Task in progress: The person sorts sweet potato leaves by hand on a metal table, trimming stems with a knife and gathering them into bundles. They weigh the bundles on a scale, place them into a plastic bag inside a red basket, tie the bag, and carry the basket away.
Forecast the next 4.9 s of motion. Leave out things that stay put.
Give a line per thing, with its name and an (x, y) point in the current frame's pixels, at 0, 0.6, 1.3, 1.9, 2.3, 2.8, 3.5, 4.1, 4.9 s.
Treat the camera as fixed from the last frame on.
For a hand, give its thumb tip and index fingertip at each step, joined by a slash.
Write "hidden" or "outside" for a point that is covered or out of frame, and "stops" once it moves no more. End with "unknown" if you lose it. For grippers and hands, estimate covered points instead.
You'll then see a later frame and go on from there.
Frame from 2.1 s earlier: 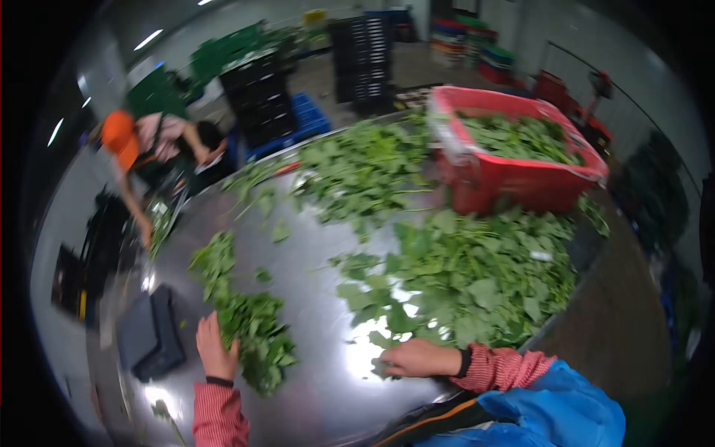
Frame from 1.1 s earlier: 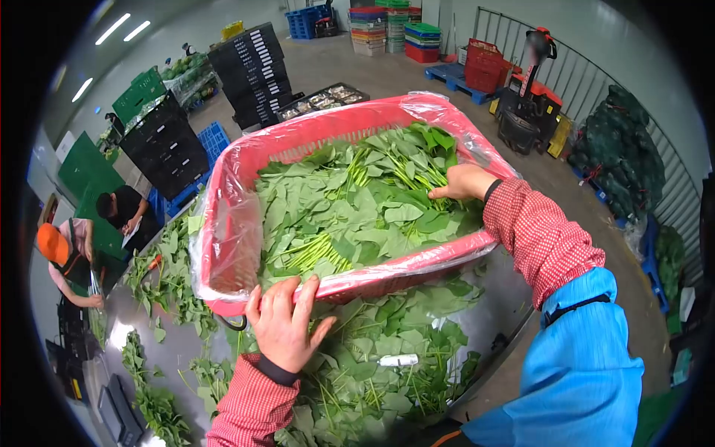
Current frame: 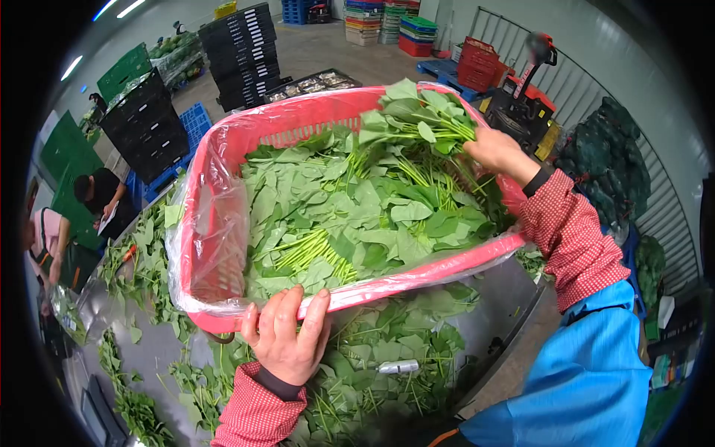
red plastic basket with liner: (346, 207) (343, 205) (349, 206) (331, 207) (331, 209) (329, 206) (351, 241) stops
bunch of sweet potato leaves: (422, 121) (398, 148) (411, 153) (320, 156) (333, 165) (318, 124) (407, 76) (250, 350) (264, 431)
left hand: (318, 321)/(320, 292) (317, 317)/(320, 294) (315, 316)/(320, 293) (313, 315)/(320, 294) (318, 310)/(322, 293) (316, 318)/(319, 296) (336, 338)/(311, 286) (293, 424)/(277, 395) outside
right hand: (469, 149)/(478, 155) (427, 198)/(437, 189) (452, 182)/(459, 173) (383, 142)/(366, 128) (382, 157)/(365, 141) (388, 123)/(383, 108) (438, 132)/(417, 141) (307, 436)/(290, 411) outside

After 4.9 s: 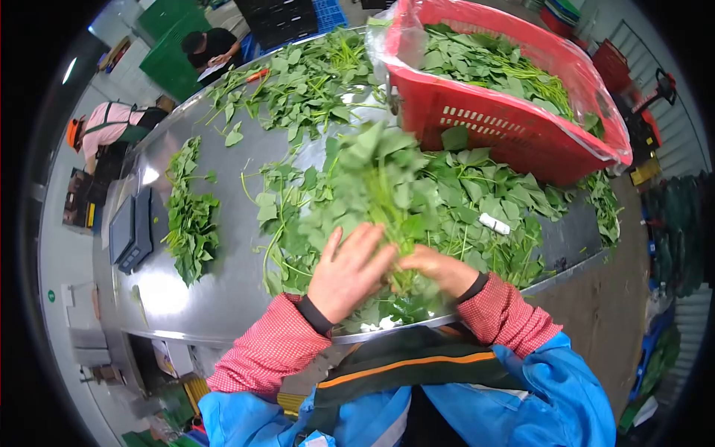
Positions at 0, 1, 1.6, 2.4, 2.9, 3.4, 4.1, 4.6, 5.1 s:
bunch of sweet potato leaves: (382, 201) (396, 251) (412, 257) (372, 242) (392, 233) (397, 219) (332, 210) (324, 226) (333, 239)
white-handled knife: (492, 222) (484, 221) (458, 219) (492, 209) (505, 216) stops
left hand: (374, 278)/(386, 245) (409, 236)/(408, 225) (423, 247)/(423, 233) (374, 212)/(370, 199) (383, 169)/(386, 176) (405, 250)/(368, 206) (338, 253)/(295, 207) (320, 271)/(281, 225) (319, 281)/(299, 240)
right hand: (391, 271)/(387, 274) (490, 230)/(491, 222) (456, 229)/(464, 227) (488, 225)/(498, 212) (403, 247)/(390, 232) (408, 237)/(394, 230) (381, 291)/(375, 265) (394, 216)/(396, 190) (380, 220)/(389, 214)

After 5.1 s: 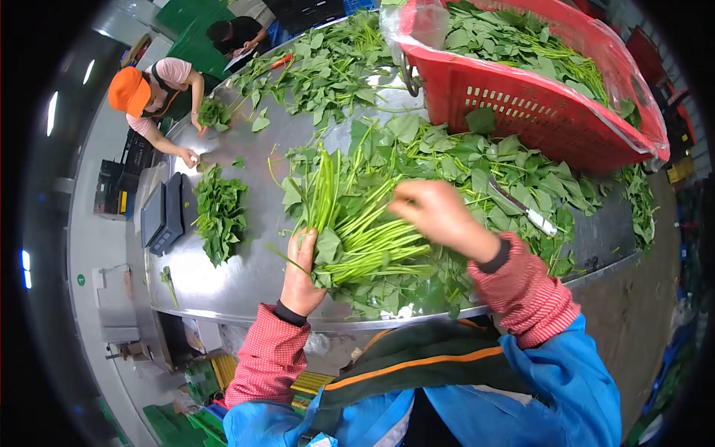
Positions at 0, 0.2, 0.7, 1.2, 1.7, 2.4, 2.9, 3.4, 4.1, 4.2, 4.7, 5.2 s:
bunch of sweet potato leaves: (349, 226) (344, 236) (350, 249) (337, 254) (328, 267) (316, 252) (324, 255) (342, 259) (344, 258) (339, 257) (337, 261) (326, 251)
left hand: (334, 268)/(311, 227) (333, 277)/(311, 235) (333, 299)/(322, 253) (331, 295)/(341, 263) (313, 295)/(324, 265) (298, 292)/(315, 265) (298, 282)/(315, 255) (317, 275)/(334, 251) (309, 310)/(324, 266) (310, 312)/(325, 269) (317, 311)/(329, 275) (301, 304)/(317, 267)
right hand: (394, 209)/(406, 201) (447, 160)/(450, 157) (493, 154)/(480, 152) (444, 159)/(439, 154) (463, 156)/(457, 150) (395, 245)/(391, 205) (435, 203)/(448, 169) (425, 176)/(428, 175) (444, 171)/(445, 174) (469, 154)/(475, 152) (424, 173)/(422, 180) (394, 226)/(398, 228)

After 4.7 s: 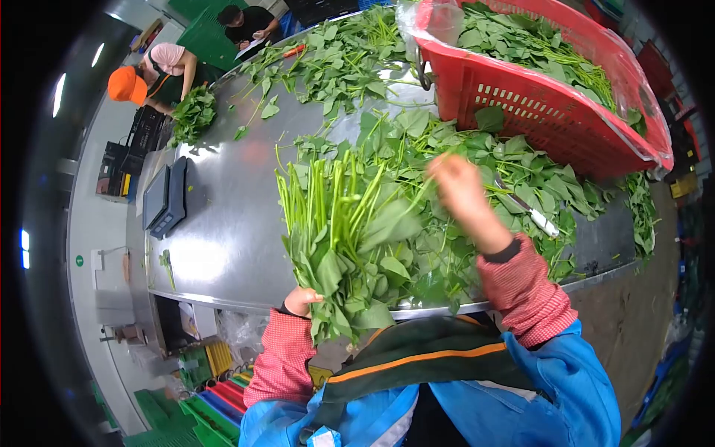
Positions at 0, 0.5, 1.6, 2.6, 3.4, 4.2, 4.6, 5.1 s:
bunch of sweet potato leaves: (341, 248) (330, 237) (343, 217) (313, 207) (325, 214) (335, 212) (307, 214) (326, 224)
left hand: (318, 297)/(332, 262) (302, 289)/(320, 253) (340, 269)/(330, 238) (318, 251)/(298, 224) (333, 264)/(319, 240) (332, 251)/(326, 213) (319, 257)/(304, 227) (323, 280)/(326, 241)
right hand: (433, 164)/(430, 171) (400, 214)/(404, 217) (396, 197)/(396, 183) (415, 157)/(410, 154) (405, 175)/(407, 157) (374, 199)/(377, 202) (449, 201)/(455, 165) (405, 208)/(386, 190)

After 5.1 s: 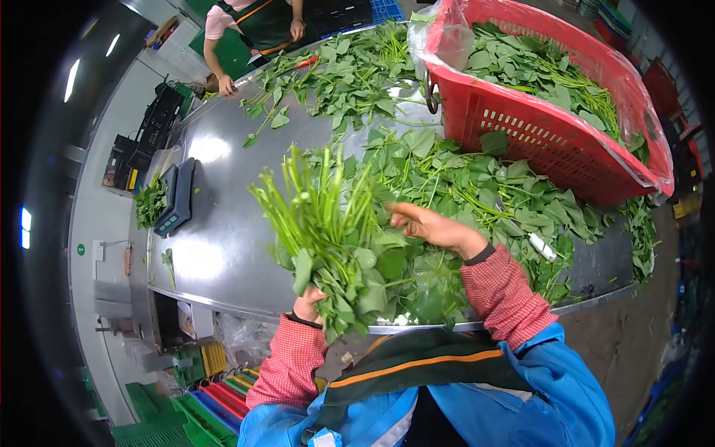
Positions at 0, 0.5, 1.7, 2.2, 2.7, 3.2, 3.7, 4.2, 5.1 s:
bunch of sweet potato leaves: (330, 240) (392, 226) (320, 210) (260, 214) (290, 245) (294, 249) (298, 248) (299, 253) (298, 246)
left hand: (323, 293)/(328, 256) (389, 279)/(367, 240) (315, 315)/(315, 287) (245, 244)/(278, 246) (294, 277)/(309, 270) (286, 267)/(299, 270) (303, 281)/(316, 275) (298, 281)/(319, 272) (316, 280)/(325, 280)
right hand: (406, 230)/(389, 210) (411, 214)/(392, 184) (311, 170)/(314, 154) (256, 264)/(246, 260) (311, 276)/(326, 273) (319, 258)/(313, 266) (310, 270)/(329, 267) (322, 258)/(332, 262) (278, 314)/(282, 313)

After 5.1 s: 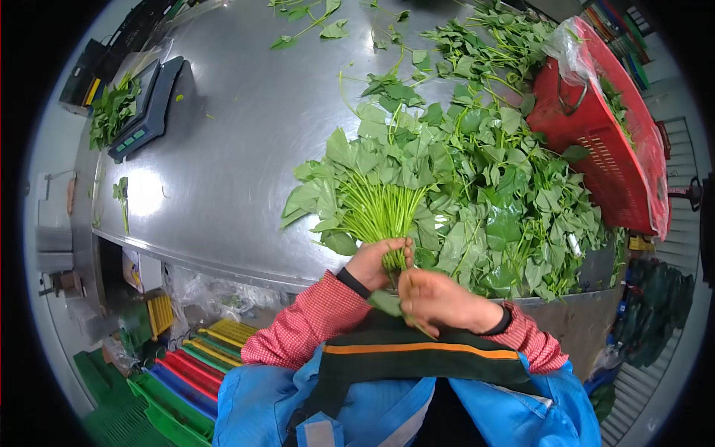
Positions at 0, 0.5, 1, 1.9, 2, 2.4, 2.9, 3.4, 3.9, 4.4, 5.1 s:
bunch of sweet potato leaves: (366, 192) (382, 182) (397, 204) (266, 116) (255, 99) (253, 102) (252, 104) (255, 110) (269, 112) stops
single bright green leaf: hidden hidden hidden (231, 141) (224, 127) (222, 102) (222, 82) (164, 123) (279, 228) hidden hidden
left hand: (401, 243)/(410, 243) (425, 247)/(432, 238) (433, 250)/(439, 245) (211, 107)/(219, 81) (208, 98)/(216, 73) (224, 117)/(227, 91) (215, 91)/(217, 92) (167, 130)/(170, 130) (257, 225)/(269, 208) (347, 201)/(351, 182) (612, 157)/(627, 129)
right hand: (408, 299)/(412, 297) (427, 263)/(436, 249) (456, 312)/(453, 306) (373, 223)/(379, 222) (354, 214)/(360, 214) (313, 195)/(320, 194) (247, 149)/(252, 141) (239, 103)/(239, 100) (290, 94)/(290, 88) (426, 196)/(435, 175) (662, 168)/(662, 167)

